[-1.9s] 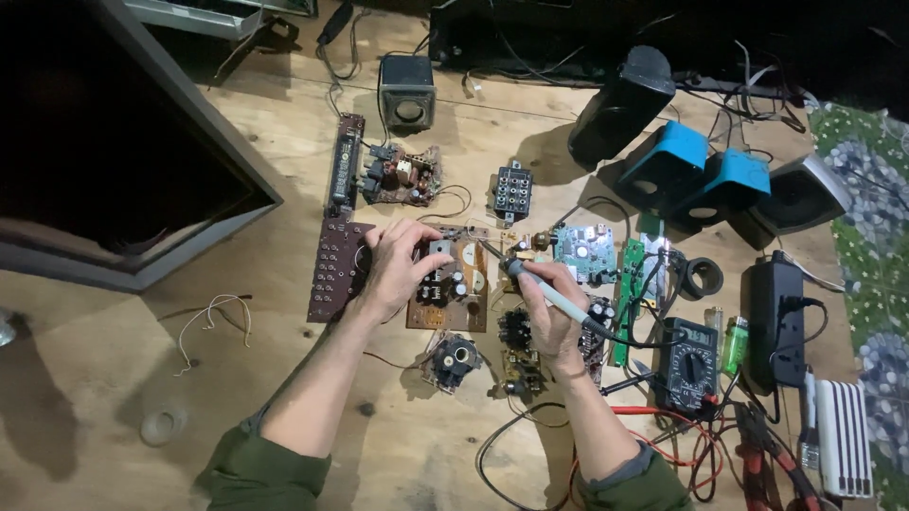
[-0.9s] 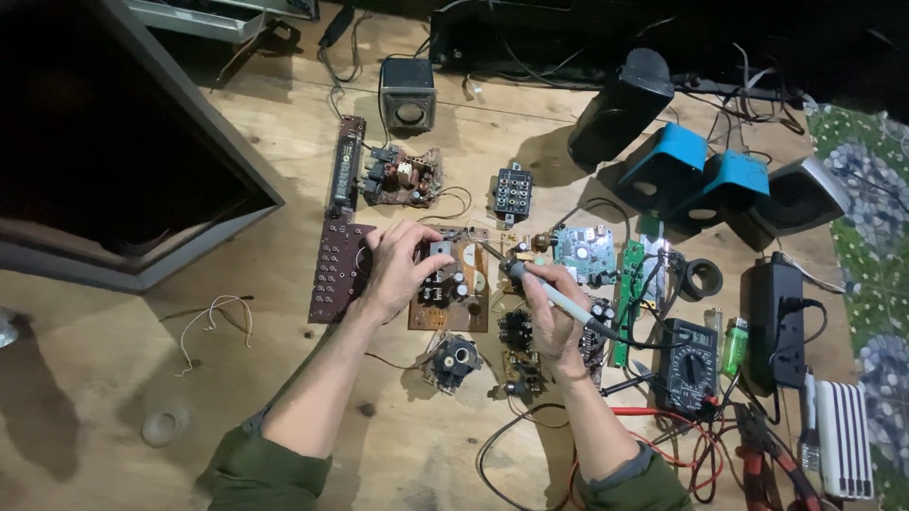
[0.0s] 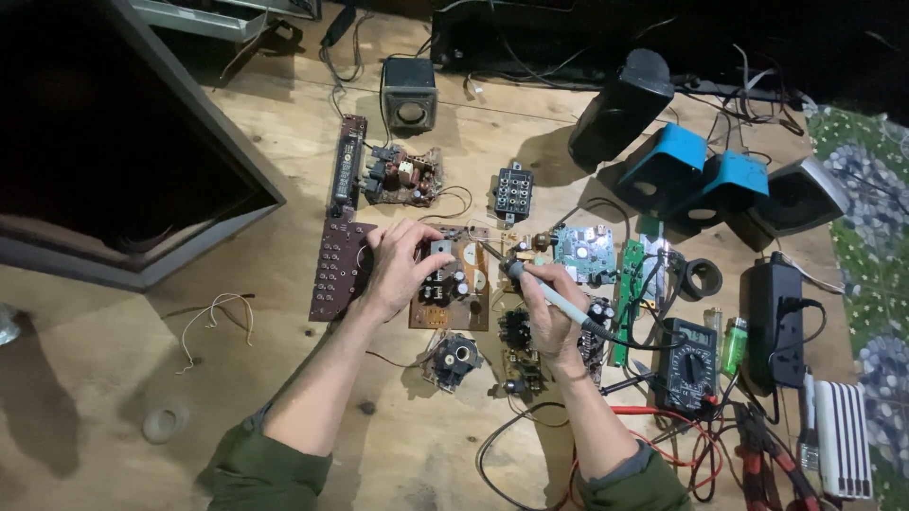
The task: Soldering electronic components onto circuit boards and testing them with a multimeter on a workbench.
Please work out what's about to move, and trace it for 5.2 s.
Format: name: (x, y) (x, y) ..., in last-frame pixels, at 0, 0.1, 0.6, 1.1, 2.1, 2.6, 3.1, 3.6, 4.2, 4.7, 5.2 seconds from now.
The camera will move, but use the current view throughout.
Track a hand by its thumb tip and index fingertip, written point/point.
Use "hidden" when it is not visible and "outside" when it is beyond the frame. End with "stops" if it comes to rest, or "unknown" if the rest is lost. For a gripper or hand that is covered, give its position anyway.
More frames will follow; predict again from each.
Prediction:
soldering iron with pale teal handle: (548, 294) (549, 293) (548, 296) (548, 295) (551, 293) (554, 293) (556, 295) (550, 292) (555, 293) (528, 245) (527, 243)
left hand: (455, 262)/(442, 238) (455, 261)/(442, 238) (455, 261)/(441, 239) (455, 262)/(442, 238) (454, 261)/(442, 239) (454, 261)/(442, 238) (454, 261)/(442, 238) (455, 261)/(442, 239) (416, 237)/(413, 228) (427, 244)/(426, 234) (427, 242)/(426, 230)
right hand: (526, 269)/(526, 265) (528, 270)/(527, 265) (526, 270)/(526, 266) (527, 270)/(526, 267) (527, 268)/(528, 265) (531, 267)/(531, 264) (533, 269)/(532, 266) (526, 268)/(528, 264) (534, 270)/(533, 266) (493, 225)/(495, 225) (495, 221)/(492, 219)

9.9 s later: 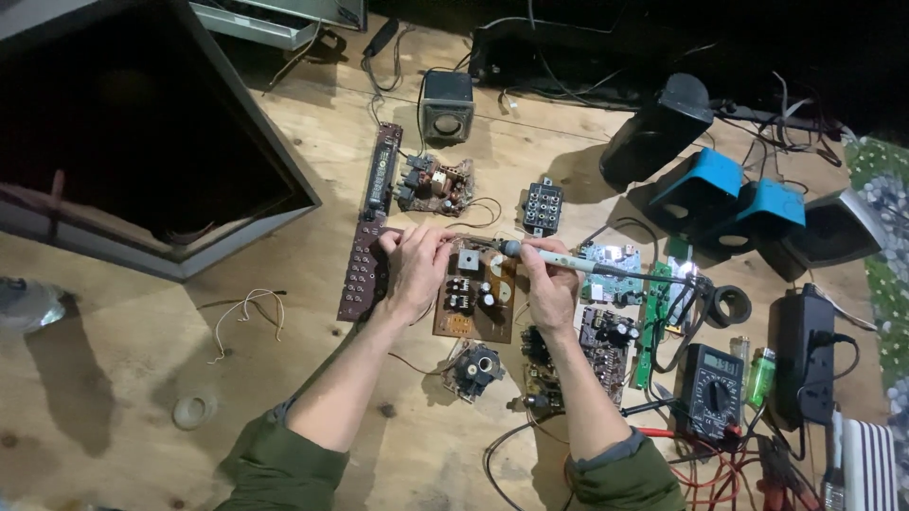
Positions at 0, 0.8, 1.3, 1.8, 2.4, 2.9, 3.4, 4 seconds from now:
right hand: (525, 237)/(526, 233) (514, 246)/(517, 239) (516, 241)/(520, 235) (516, 247)/(519, 240) (513, 246)/(518, 241) (508, 245)/(512, 239) (521, 241)/(524, 237) (524, 240)/(527, 235)

